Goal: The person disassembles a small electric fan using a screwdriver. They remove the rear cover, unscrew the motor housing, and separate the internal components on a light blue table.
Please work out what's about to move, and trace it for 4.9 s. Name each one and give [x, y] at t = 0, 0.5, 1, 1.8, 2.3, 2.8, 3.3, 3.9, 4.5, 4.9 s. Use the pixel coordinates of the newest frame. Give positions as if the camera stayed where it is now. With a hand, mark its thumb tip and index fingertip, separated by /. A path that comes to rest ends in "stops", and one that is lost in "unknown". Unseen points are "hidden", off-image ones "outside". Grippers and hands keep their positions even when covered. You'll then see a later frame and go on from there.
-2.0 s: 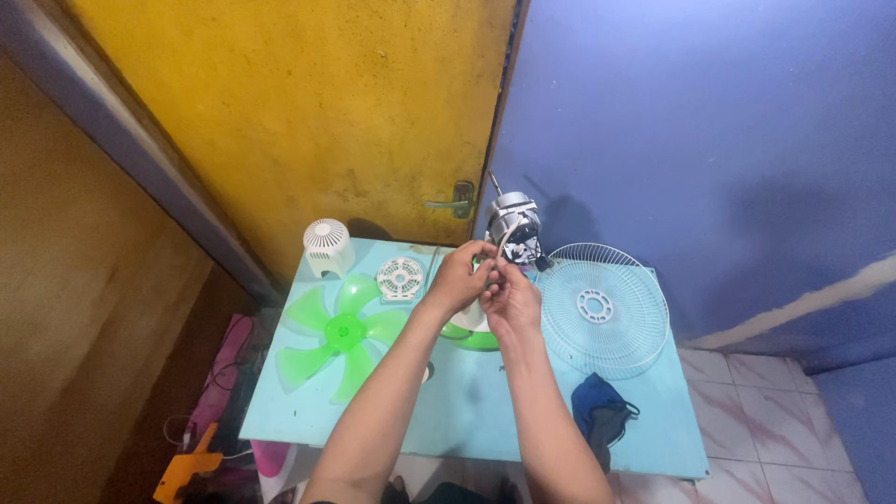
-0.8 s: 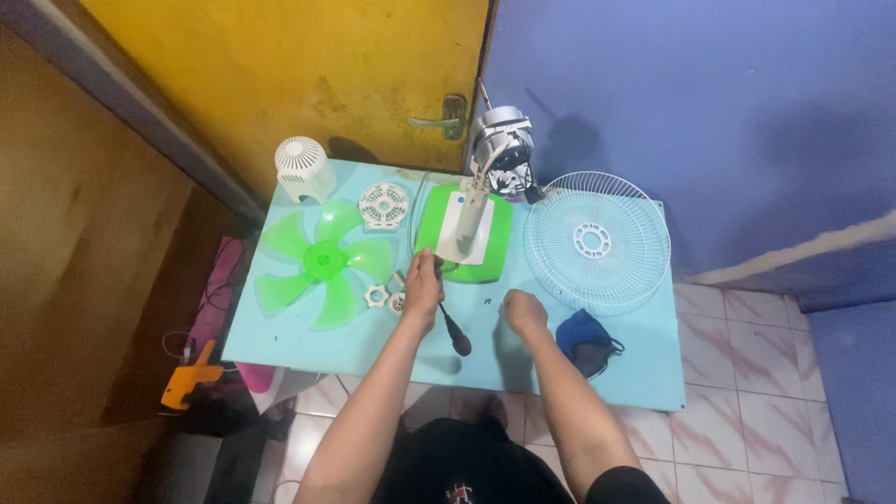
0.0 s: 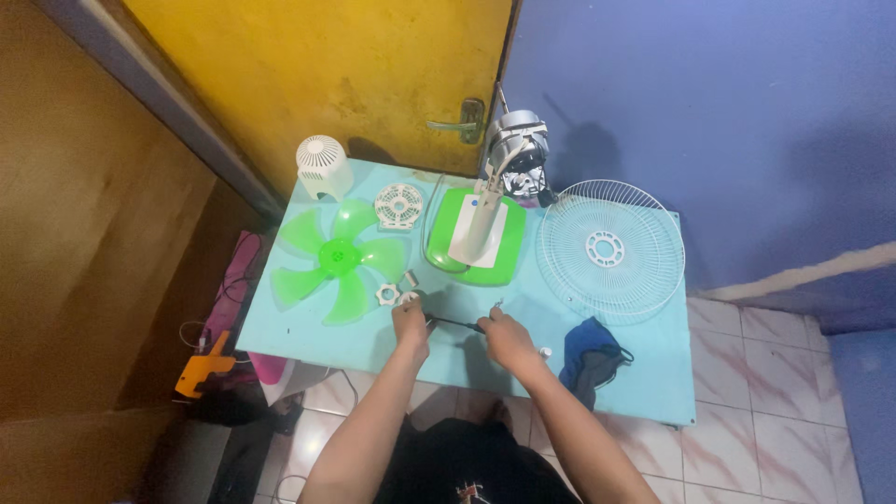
black plastic fan gearbox: [524, 178] [524, 178] [524, 178] [508, 183] [513, 191] [515, 206] [491, 250] [461, 277] [451, 297] [446, 297]
left hand: [415, 295]/[421, 308] [451, 279]/[436, 269] [504, 211]/[488, 184] [484, 175]/[480, 166] [502, 194]/[483, 183] [501, 208]/[481, 193] [485, 259]/[472, 232] [452, 292]/[447, 259] [439, 289]/[436, 285] [434, 297]/[434, 285]
right hand: [492, 340]/[481, 329] [500, 341]/[494, 335] [537, 229]/[557, 202] [541, 196]/[546, 186] [536, 204]/[532, 191] [557, 205]/[557, 199] [538, 213]/[550, 195] [473, 285]/[477, 261] [455, 296]/[456, 297] [451, 300]/[453, 295]

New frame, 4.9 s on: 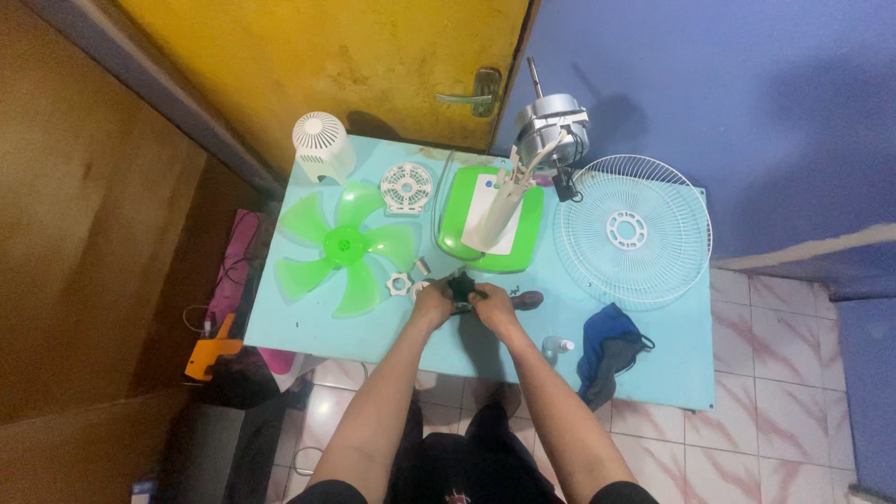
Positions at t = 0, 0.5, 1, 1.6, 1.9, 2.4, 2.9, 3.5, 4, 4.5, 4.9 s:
black-handled screwdriver: [517, 301] [490, 313] [515, 309] [555, 308] [622, 288] [643, 288] [629, 293] [590, 307] [577, 309] [578, 300] [577, 298]
left hand: [450, 290]/[449, 277] [436, 328]/[436, 317] [469, 312]/[460, 314] [533, 247]/[505, 257] [568, 210]/[543, 189] [590, 177]/[578, 132] [531, 173]/[537, 130] [494, 146]/[493, 138] [504, 174]/[499, 168] [512, 201]/[505, 190] [510, 213]/[488, 185]
right hand: [469, 294]/[469, 288] [495, 314]/[489, 307] [525, 306]/[515, 296] [538, 315]/[544, 303] [601, 307]/[597, 283] [615, 316]/[618, 288] [607, 322]/[611, 293] [574, 330]/[578, 304] [562, 333]/[565, 310] stops

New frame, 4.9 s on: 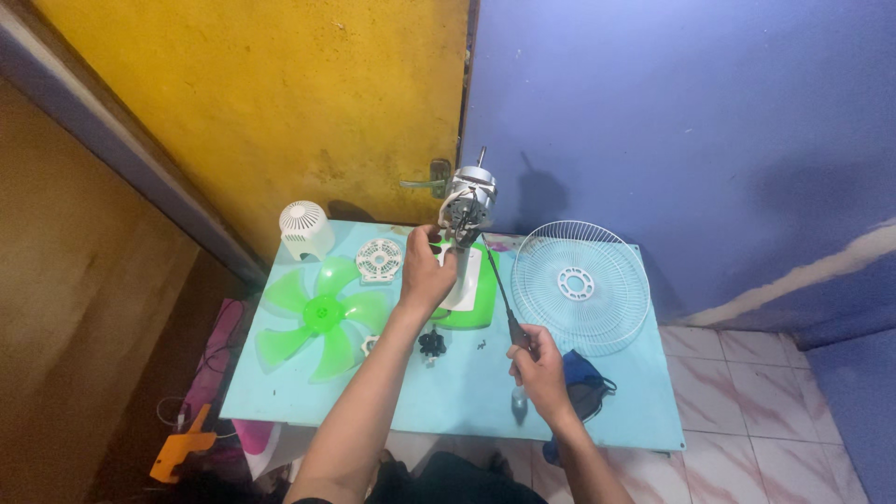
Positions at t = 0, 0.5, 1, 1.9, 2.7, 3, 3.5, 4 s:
black-handled screwdriver: [508, 309] [514, 310] [521, 312] [509, 307] [482, 345] [483, 351] [475, 369] [475, 369]
left hand: [453, 249]/[434, 229] [478, 256]/[449, 228] [480, 251]/[453, 236] [472, 253]/[459, 238] [461, 251]/[443, 226] [455, 250]/[436, 230] [451, 254]/[439, 230] [439, 248]/[444, 222]
right hand: [511, 350]/[516, 329] [517, 350]/[521, 328] [517, 341]/[521, 330] [502, 337]/[511, 327] [472, 368]/[490, 364] [474, 375]/[487, 368] [457, 278]/[479, 259] [441, 257]/[457, 238]

